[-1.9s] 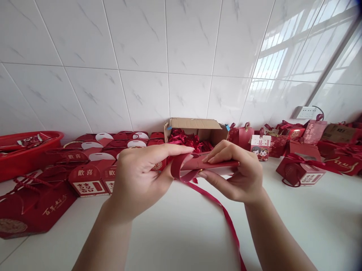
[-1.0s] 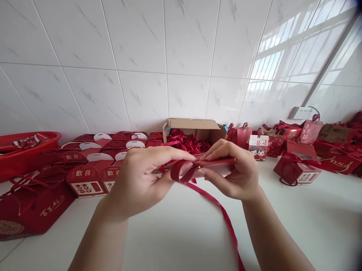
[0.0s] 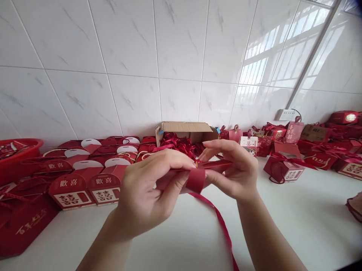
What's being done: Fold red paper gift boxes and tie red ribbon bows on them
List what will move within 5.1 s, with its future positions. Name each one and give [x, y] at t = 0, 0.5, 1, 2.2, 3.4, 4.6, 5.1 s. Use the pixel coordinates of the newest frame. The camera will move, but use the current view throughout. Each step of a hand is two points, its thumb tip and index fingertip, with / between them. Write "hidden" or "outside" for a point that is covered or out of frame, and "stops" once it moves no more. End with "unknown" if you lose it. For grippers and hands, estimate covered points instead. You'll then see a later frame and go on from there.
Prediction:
red gift box with strap handle: [189, 173] [191, 172] [183, 171] [182, 174] [179, 177] [173, 186] [178, 183]
left hand: [186, 171]/[199, 176] [185, 173]/[200, 179] [183, 167]/[197, 170] [186, 157]/[174, 146] [183, 162]/[180, 156] [185, 172]/[184, 169] [184, 173]/[183, 163]
right hand: [200, 173]/[204, 150] [202, 169]/[193, 169] [199, 164]/[198, 167] [194, 159]/[197, 161] [192, 158]/[192, 156] [199, 169]/[192, 172] [191, 167]/[191, 166]

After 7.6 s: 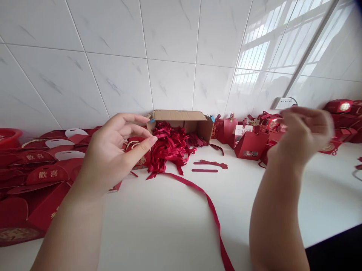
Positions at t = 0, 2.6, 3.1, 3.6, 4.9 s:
square red gift box with rounded flaps: [31, 215] hidden [139, 212] [147, 208] [168, 202]
long red satin ribbon: [213, 209] [213, 209] [192, 188] [186, 186] [202, 207]
right hand: [284, 114]/[290, 113] [223, 260]/[219, 259] [170, 177]/[171, 176] [164, 176]/[167, 176] [187, 151]/[192, 162]

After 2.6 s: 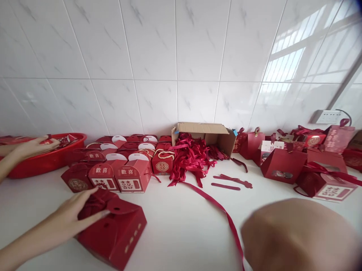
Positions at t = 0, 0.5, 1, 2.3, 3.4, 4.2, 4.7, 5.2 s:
square red gift box with rounded flaps: hidden [167, 211] [171, 211] [190, 209] [197, 206] [193, 203] stops
long red satin ribbon: [227, 216] [212, 201] [205, 197] [224, 222] [222, 228] [219, 222] [225, 173] [232, 192]
right hand: outside [191, 185]/[192, 184] [185, 183]/[187, 184] [211, 162]/[215, 173] [208, 184]/[213, 194] [195, 178]/[197, 181] [285, 134]/[274, 138] [247, 147]/[246, 147]

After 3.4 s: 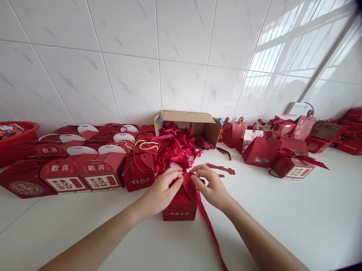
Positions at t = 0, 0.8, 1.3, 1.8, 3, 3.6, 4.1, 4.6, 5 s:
square red gift box with rounded flaps: [180, 200] [176, 198] [177, 198] [176, 196] [181, 205] [180, 203] [180, 209] [174, 242] [174, 245]
long red satin ribbon: [206, 219] [203, 214] [210, 163] [219, 184] [204, 205] [132, 159] [202, 215] [193, 205] [188, 205]
left hand: [183, 177]/[186, 183] [175, 165]/[178, 169] [180, 193]/[183, 175] [169, 183]/[168, 163] [170, 173]/[165, 181] [80, 125]/[72, 114] [176, 177]/[175, 178] [159, 214]/[156, 220] [154, 204]/[156, 218]
right hand: [192, 175]/[197, 186] [179, 170]/[180, 174] [276, 118]/[265, 122] [235, 134]/[234, 134] [167, 179]/[173, 177] [195, 160]/[196, 155] [203, 198]/[199, 197] [204, 210]/[201, 206] [200, 207]/[196, 210]

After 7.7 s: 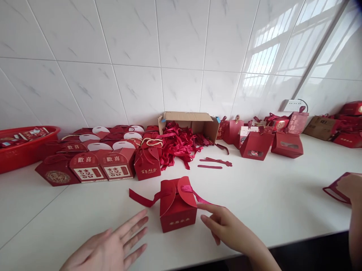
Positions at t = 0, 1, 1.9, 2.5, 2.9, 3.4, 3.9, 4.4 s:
square red gift box with rounded flaps: [178, 205] [178, 205] [178, 205] [178, 205] [178, 205] [179, 208] [181, 209] [171, 209]
long red satin ribbon: [186, 189] [192, 187] [190, 184] [187, 181] [183, 175] [184, 177] [191, 170] [185, 170]
right hand: [202, 214]/[195, 207] [205, 179]/[202, 173] [218, 169]/[218, 172] [195, 146]/[196, 153] [189, 142]/[192, 156] [191, 139]/[192, 152] [195, 128]/[194, 140] [201, 125]/[196, 135]

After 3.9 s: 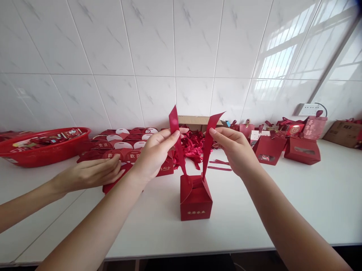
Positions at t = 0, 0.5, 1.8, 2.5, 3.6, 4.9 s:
square red gift box with rounded flaps: [195, 199] [188, 197] [189, 201] stops
long red satin ribbon: [205, 164] [201, 163] [189, 161] [190, 178] [186, 189] [193, 190]
left hand: [182, 131]/[188, 128] [179, 127]/[183, 131] [182, 148]/[185, 134] [148, 171]/[144, 150] [182, 189]/[182, 181] [181, 182]/[170, 192]
right hand: [211, 129]/[208, 139] [216, 127]/[211, 135] [198, 157]/[187, 162] [233, 171]/[229, 175] [194, 201]/[188, 184] [204, 187]/[209, 199]

